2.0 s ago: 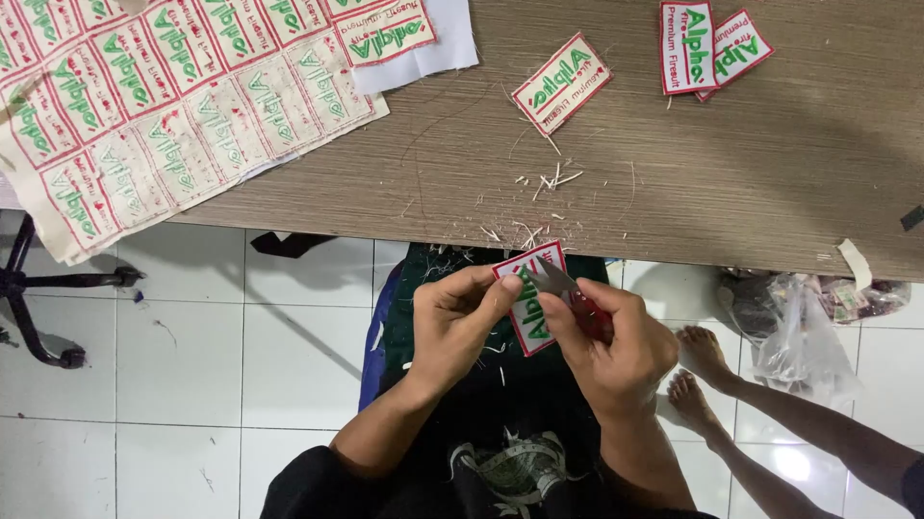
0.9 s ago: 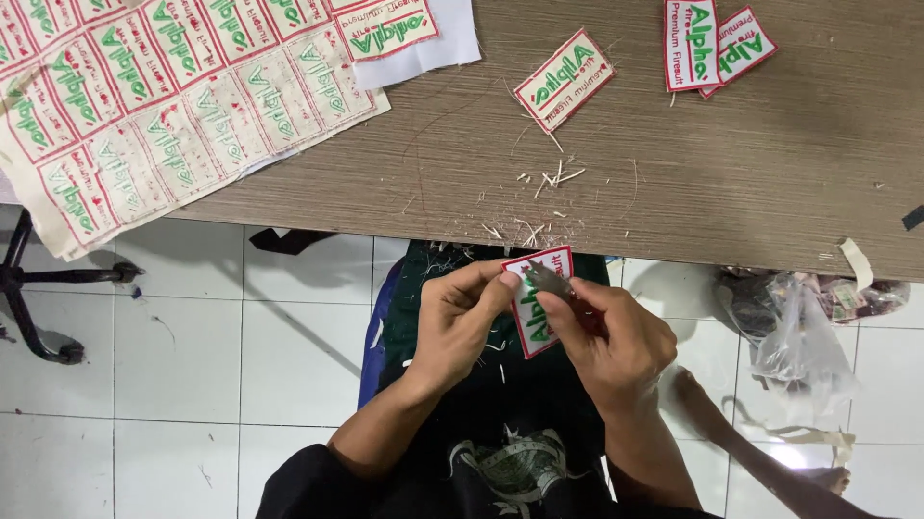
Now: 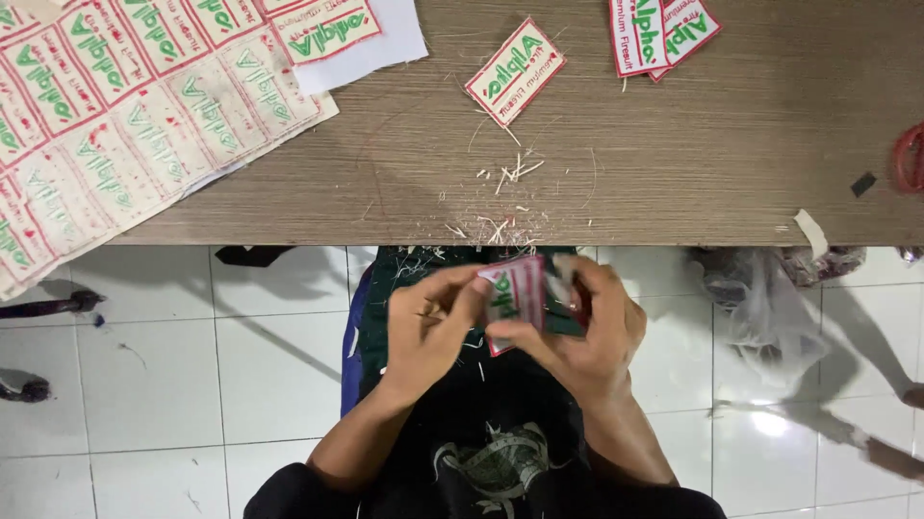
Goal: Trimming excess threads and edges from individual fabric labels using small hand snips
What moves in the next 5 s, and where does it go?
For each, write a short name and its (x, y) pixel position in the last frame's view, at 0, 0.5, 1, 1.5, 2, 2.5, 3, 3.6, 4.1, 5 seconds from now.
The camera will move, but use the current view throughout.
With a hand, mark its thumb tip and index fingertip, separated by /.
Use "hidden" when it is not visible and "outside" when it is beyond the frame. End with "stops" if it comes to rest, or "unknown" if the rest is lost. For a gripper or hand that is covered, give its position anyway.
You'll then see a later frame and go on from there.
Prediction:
red-bordered Alpha fabric label: (513, 303) (504, 312) (504, 316) (512, 302) (515, 277) (507, 287) (500, 291) (502, 295) (516, 272) (505, 270)
red-handled thread snips: (567, 293) (554, 299) (543, 304) (562, 312) (556, 293) (539, 294) (546, 302) (555, 303) (582, 294) (558, 311)
left hand: (489, 278)/(500, 266) (485, 279)/(499, 273) (489, 285)/(503, 279) (486, 285)/(495, 290) (489, 286)/(495, 259) (484, 295)/(471, 253) (474, 292)/(465, 246) (473, 298)/(477, 267) (471, 294)/(480, 269) (456, 286)/(463, 265)
right hand: (495, 306)/(562, 265) (528, 303)/(561, 287) (524, 304)/(546, 294) (532, 297)/(540, 312) (535, 277)/(537, 282) (512, 293)/(544, 280) (518, 304)/(548, 284) (523, 298)/(551, 289) (585, 289)/(590, 275) (535, 319)/(565, 296)

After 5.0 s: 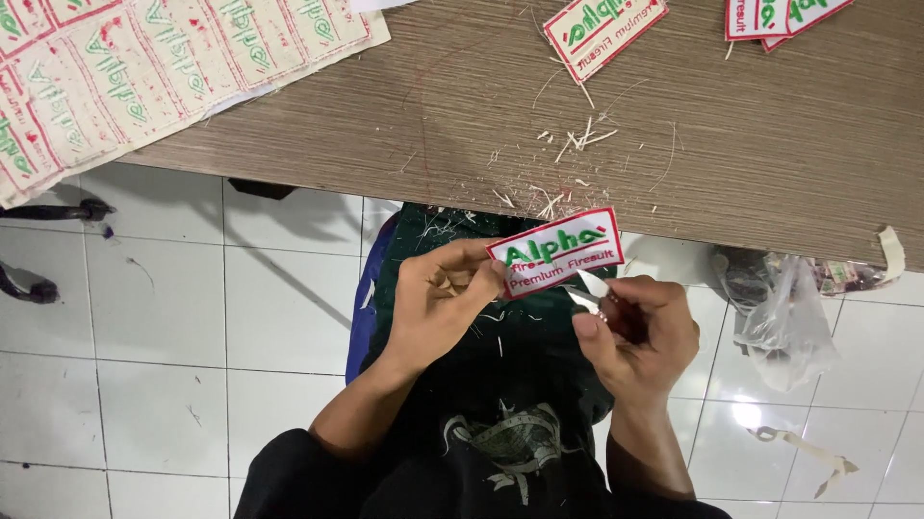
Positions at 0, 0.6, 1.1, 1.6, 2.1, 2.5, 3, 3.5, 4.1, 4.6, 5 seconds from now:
red-bordered Alpha fabric label: (557, 252) (558, 262) (554, 242) (575, 266) (575, 263) (576, 273) (586, 273) (570, 239) (569, 232) (568, 229) (571, 237)
red-handled thread snips: (606, 304) (574, 292) (583, 288) (610, 292) (591, 300) (588, 302) (671, 281) (597, 299) (569, 294) (569, 292) (542, 388)
left hand: (500, 263)/(510, 240) (509, 266)/(520, 230) (513, 269)/(517, 234) (522, 268)/(531, 243) (522, 269)/(525, 237) (520, 269)/(526, 239) (522, 269)/(527, 243) (511, 256)/(514, 250) stops
right hand: (580, 309)/(615, 289) (557, 288)/(587, 281) (558, 285)/(597, 276) (582, 290)/(617, 271) (565, 296)/(598, 280) (562, 294)/(592, 285) (614, 293)/(670, 254) (574, 309)/(612, 282) (550, 295)/(584, 283) (554, 291)/(585, 281) (534, 342)/(561, 320)

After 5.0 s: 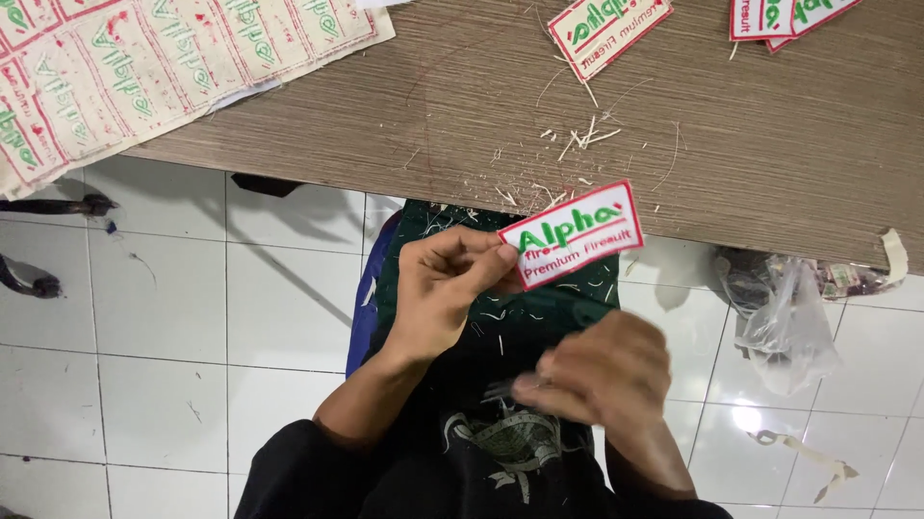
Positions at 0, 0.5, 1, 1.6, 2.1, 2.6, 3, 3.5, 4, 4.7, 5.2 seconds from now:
red-bordered Alpha fabric label: (572, 236) (581, 249) (581, 255) (582, 261) (585, 256) (582, 255) (581, 256) (585, 274) (519, 300) (515, 316) (516, 316)
red-handled thread snips: (541, 386) (576, 302) (660, 298) (659, 279) (594, 296) (587, 291) (585, 297) (660, 298) (613, 279) (587, 294) (585, 298)
left hand: (512, 251)/(513, 245) (526, 258)/(525, 243) (523, 263)/(523, 251) (503, 259)/(496, 208) (527, 270)/(524, 231) (530, 277)/(526, 233) (520, 274)/(520, 233) (517, 280)/(521, 243) (515, 280)/(518, 259) (524, 292)/(528, 289) (522, 288)/(522, 301)
right hand: (533, 340)/(561, 319) (552, 301)/(580, 285) (598, 304)/(663, 272) (613, 263)/(611, 285) (561, 293)/(604, 277) (566, 287)/(596, 275) (567, 292)/(591, 277) (590, 313)/(661, 263) (637, 291)/(605, 262) (563, 287)/(592, 265) (562, 292)/(588, 280)

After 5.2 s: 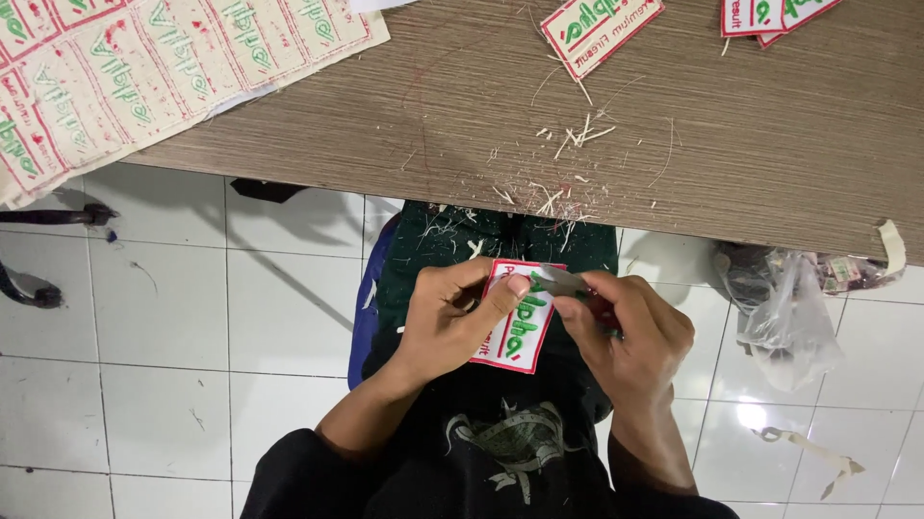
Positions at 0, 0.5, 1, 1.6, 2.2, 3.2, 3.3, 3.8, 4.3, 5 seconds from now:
red-bordered Alpha fabric label: (515, 316) (516, 305) (515, 307) (514, 306) (521, 308) (540, 310) (543, 319) (530, 302) (532, 306) (548, 299)
red-handled thread snips: (583, 296) (582, 293) (592, 300) (573, 299) (584, 303) (573, 293) (658, 271) (595, 300) (590, 303) (622, 303)
left hand: (520, 287)/(521, 300) (500, 276)/(521, 290) (506, 270)/(526, 274) (503, 277)/(510, 294) (510, 286)/(523, 256) (531, 290)/(530, 242) (531, 292)/(530, 242) (527, 278)/(527, 243) (526, 284)/(530, 244) (537, 292)/(541, 275)
right hand: (560, 291)/(586, 278) (559, 287)/(588, 276) (568, 302)/(594, 286) (547, 299)/(583, 289) (570, 308)/(601, 293) (592, 273)/(566, 271) (651, 241)/(642, 233) (563, 293)/(599, 290) (558, 298)/(591, 294) (573, 285)/(603, 298)

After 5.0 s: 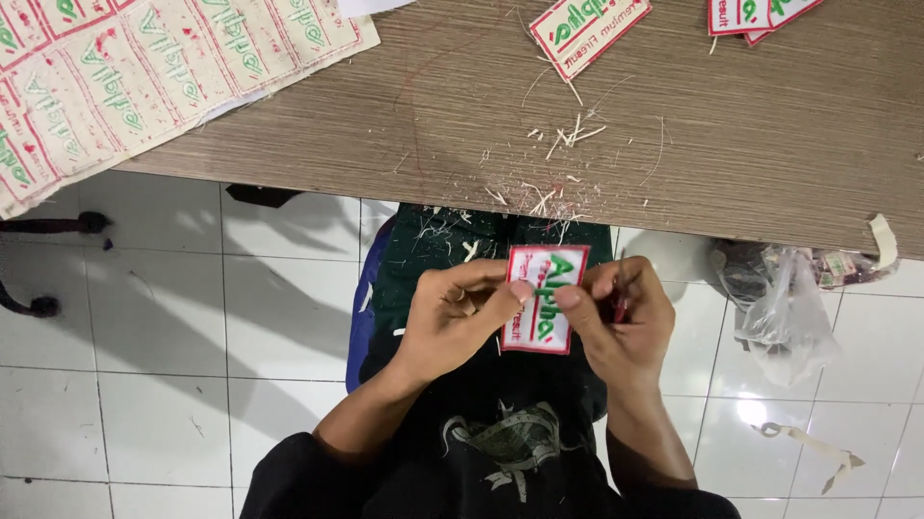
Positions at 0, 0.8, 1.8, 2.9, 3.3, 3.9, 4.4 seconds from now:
red-handled thread snips: (616, 301) (585, 303) (598, 301) (593, 303) (583, 302) (575, 303) (604, 307)
left hand: (531, 292)/(535, 275) (523, 282)/(531, 276) (529, 289)/(537, 279) (524, 289)/(533, 284) (521, 298)/(528, 298) (514, 293)/(524, 290) (522, 297)/(531, 289)
right hand: (567, 284)/(597, 297) (560, 297)/(595, 295) (570, 295)/(607, 293) (566, 296)/(602, 299) (558, 305)/(591, 294) (566, 301)/(590, 304) (567, 302)/(576, 314)

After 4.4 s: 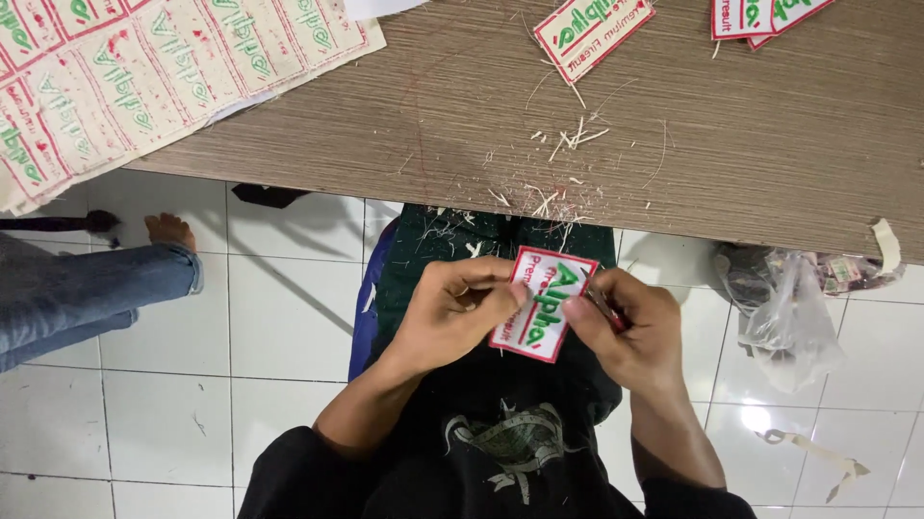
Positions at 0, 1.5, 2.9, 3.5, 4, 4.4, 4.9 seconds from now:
red-bordered Alpha fabric label: (543, 303) (524, 313) (547, 313) (551, 292) (551, 288) (545, 305) (544, 300)
red-handled thread snips: (606, 307) (590, 295) (596, 285) (617, 296) (581, 308) (599, 303) (591, 318)
left hand: (525, 296)/(534, 288) (525, 295)/(531, 281) (543, 288)/(549, 269) (500, 261)/(526, 248) (533, 303)/(531, 252) (518, 294)/(521, 241) (521, 288)/(518, 232)
right hand: (569, 302)/(579, 314) (579, 297)/(592, 301) (604, 300)/(569, 314) (582, 285)/(573, 304) (547, 284)/(562, 274) (577, 314)/(601, 285) (570, 313)/(601, 297)

